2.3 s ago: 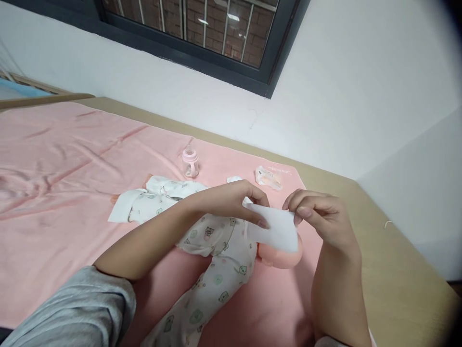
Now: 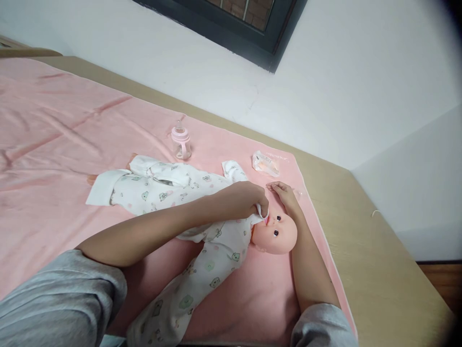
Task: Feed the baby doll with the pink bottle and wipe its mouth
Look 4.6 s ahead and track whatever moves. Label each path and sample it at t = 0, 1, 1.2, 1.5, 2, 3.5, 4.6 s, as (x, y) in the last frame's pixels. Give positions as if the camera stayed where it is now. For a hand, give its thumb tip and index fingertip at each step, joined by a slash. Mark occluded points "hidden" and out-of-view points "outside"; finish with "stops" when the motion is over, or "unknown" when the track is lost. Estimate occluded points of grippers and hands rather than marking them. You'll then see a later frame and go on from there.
white wipe: (257, 215) (258, 208) (261, 206) (268, 211) (269, 212) (261, 216) (261, 209)
left hand: (249, 208)/(261, 220) (246, 201)/(263, 213) (249, 202)/(265, 213) (254, 207)/(271, 222) (257, 210)/(268, 224) (247, 207)/(264, 223) (251, 203)/(263, 216)

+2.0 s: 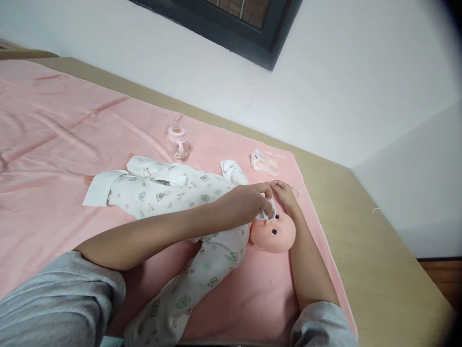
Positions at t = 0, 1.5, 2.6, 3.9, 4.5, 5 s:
left hand: (255, 209)/(266, 223) (244, 206)/(261, 222) (248, 202)/(261, 214) (253, 206)/(269, 222) (256, 203)/(268, 219) (253, 201)/(266, 216)

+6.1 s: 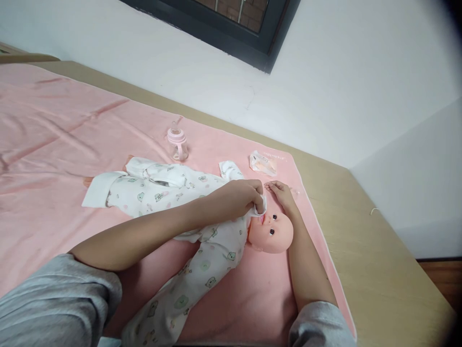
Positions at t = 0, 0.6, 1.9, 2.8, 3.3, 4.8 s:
white wipe: (258, 207) (259, 207) (265, 211) (256, 173) (246, 176) (265, 153)
left hand: (245, 203)/(258, 217) (246, 202)/(258, 215) (252, 207)/(266, 221) (247, 174)/(261, 181) (243, 180)/(251, 186) unknown
right hand: (269, 184)/(266, 185) (269, 183)/(266, 185) (269, 184)/(266, 185) (279, 173)/(277, 168) (256, 190)/(253, 178) (267, 159)/(268, 154)

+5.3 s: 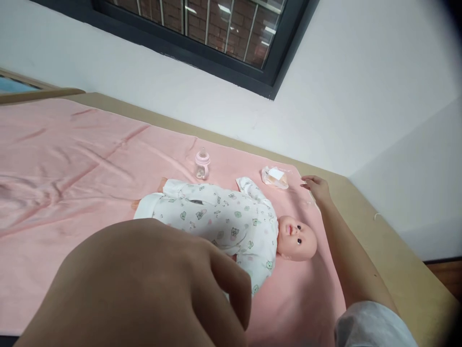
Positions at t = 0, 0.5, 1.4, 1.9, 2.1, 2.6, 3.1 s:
pink baby bottle: (202, 165) (202, 165) (202, 165) (203, 164) (205, 159) (243, 157) (281, 189)
clear bottle cap: (308, 203) (305, 207) (304, 206) (305, 206) (305, 205) (319, 186) (320, 184)
right hand: (305, 180)/(303, 179) (319, 200)/(316, 196) (309, 200)/(310, 200) (298, 201)/(310, 199) (298, 203)/(310, 198) (310, 186)/(323, 179) (297, 200)/(323, 171)

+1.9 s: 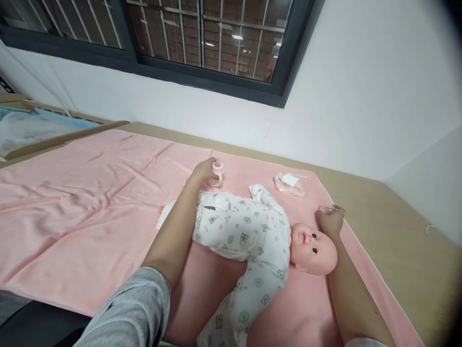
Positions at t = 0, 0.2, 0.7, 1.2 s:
pink baby bottle: (217, 173) (218, 168) (251, 164) (288, 193)
clear bottle cap: (326, 213) (326, 212) (338, 191) (318, 186)
left hand: (217, 179)/(218, 166) (218, 174)/(221, 160) (249, 172)/(254, 148) (283, 205)/(295, 173)
right hand: (318, 208)/(333, 206) (318, 210)/(333, 205) (328, 190)/(344, 182) (302, 203)/(329, 173)

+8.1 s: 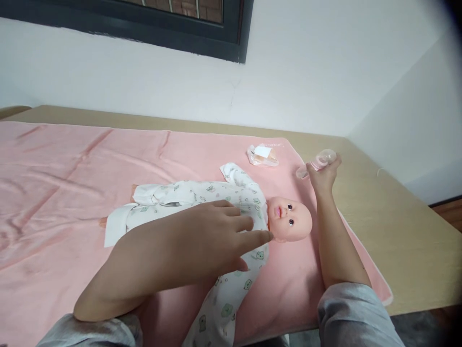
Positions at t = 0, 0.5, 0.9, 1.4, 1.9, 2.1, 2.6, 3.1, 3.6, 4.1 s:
pink baby bottle: (315, 166) (291, 162) (270, 176) (253, 181) (211, 146) (192, 145) (187, 156) (182, 160) stops
clear bottle cap: (326, 158) (321, 144) (304, 160) (281, 171) (321, 142) (305, 170) (298, 179) stops
left hand: (244, 257)/(269, 238) (256, 189)/(275, 145) (268, 199)/(279, 155) (254, 192)/(265, 165) (211, 161)/(210, 133) (197, 154)/(190, 130) (183, 165)/(185, 141) (183, 166)/(176, 148) (183, 169)/(179, 152) (183, 170)/(175, 151)
right hand: (308, 165)/(335, 151) (289, 173)/(344, 113) (263, 198)/(349, 123) (259, 196)/(306, 132) (312, 150)/(331, 129) (300, 166)/(310, 157) (300, 170)/(308, 167) (304, 169)/(307, 170) stops

